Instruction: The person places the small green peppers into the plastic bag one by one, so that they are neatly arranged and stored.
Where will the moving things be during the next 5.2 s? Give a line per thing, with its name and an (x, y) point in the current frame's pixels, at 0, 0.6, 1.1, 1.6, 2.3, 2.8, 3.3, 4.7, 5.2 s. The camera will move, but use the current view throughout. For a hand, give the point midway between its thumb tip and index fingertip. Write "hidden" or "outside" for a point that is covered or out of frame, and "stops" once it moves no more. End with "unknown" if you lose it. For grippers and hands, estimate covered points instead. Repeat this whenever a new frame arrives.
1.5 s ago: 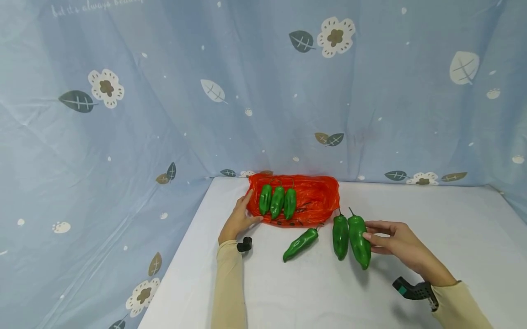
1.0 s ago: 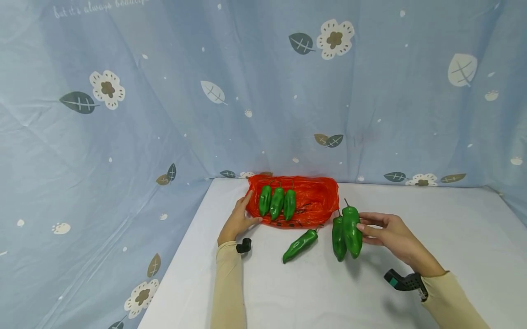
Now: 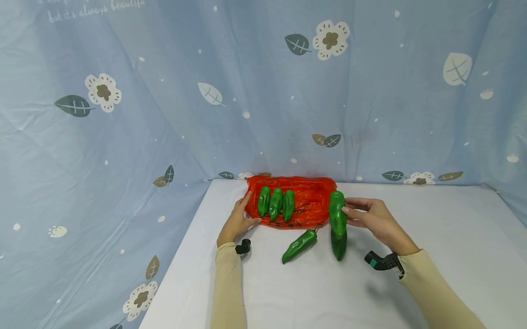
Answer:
green pepper: (338, 214) (326, 206) (319, 202) (311, 199) (305, 199) (303, 201) (302, 204) (300, 207) (300, 208)
right hand: (343, 205) (332, 198) (325, 193) (317, 192) (310, 193) (309, 195) (307, 198) (304, 202) (304, 203)

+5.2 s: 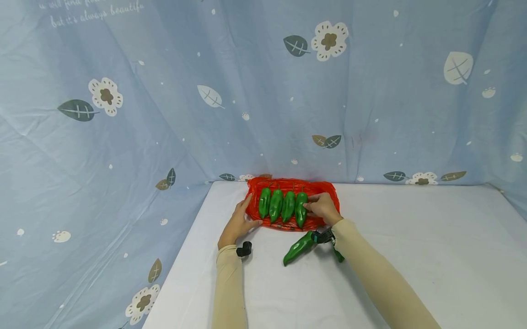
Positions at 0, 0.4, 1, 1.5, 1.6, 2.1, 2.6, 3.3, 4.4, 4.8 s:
right hand: (305, 204) (305, 202) (305, 197) (306, 191) (306, 190) (316, 188) (328, 190) (345, 199) (351, 219) (350, 226)

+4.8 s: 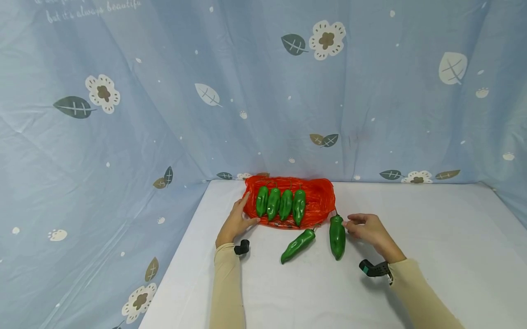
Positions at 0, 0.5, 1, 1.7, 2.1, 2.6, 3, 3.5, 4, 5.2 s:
green pepper: (337, 237) (337, 237) (335, 236) (334, 236) (334, 236) (336, 235) (336, 235) (340, 233) (344, 230) (344, 216)
right hand: (347, 223) (344, 228) (342, 231) (340, 231) (340, 231) (342, 230) (342, 230) (344, 229) (349, 226) (350, 211)

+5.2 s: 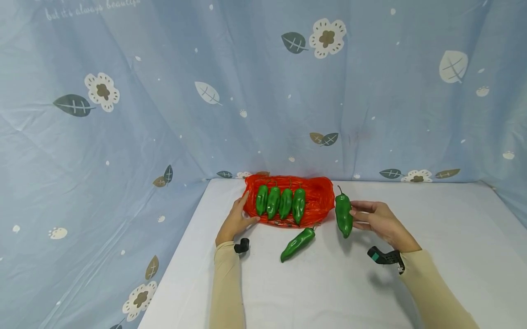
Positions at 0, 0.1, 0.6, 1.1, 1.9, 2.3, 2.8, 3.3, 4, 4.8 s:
green pepper: (343, 215) (343, 214) (338, 207) (331, 200) (317, 195) (314, 197) (312, 200) (310, 203) (306, 206) (304, 207)
right hand: (350, 210) (349, 208) (344, 201) (336, 194) (322, 189) (318, 191) (317, 195) (316, 198) (311, 200) (309, 202)

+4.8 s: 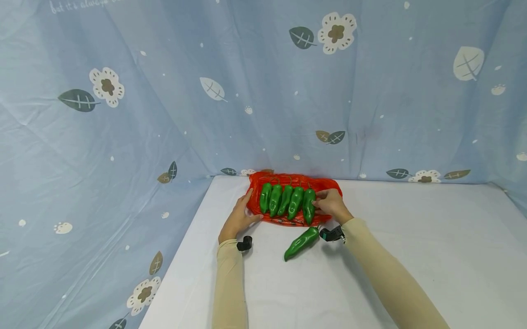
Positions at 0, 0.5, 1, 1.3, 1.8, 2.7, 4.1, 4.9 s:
right hand: (314, 201) (314, 202) (314, 199) (314, 194) (317, 191) (325, 197) (323, 231) (316, 235)

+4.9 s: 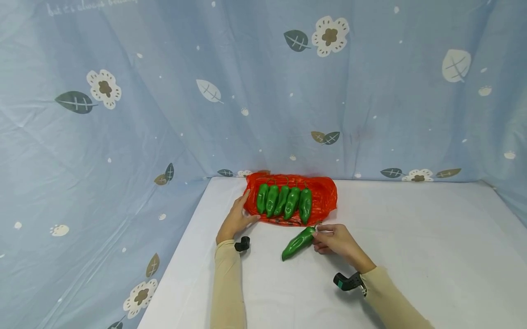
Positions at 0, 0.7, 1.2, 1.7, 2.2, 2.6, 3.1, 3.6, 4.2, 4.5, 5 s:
green pepper: (299, 242) (297, 242) (297, 241) (299, 241) (301, 240) (302, 238) (305, 234) (308, 228) (313, 221) (314, 217) (317, 209)
right hand: (313, 234) (310, 232) (311, 234) (312, 233) (313, 231) (315, 228) (317, 224) (321, 218) (326, 210) (327, 207) (329, 198)

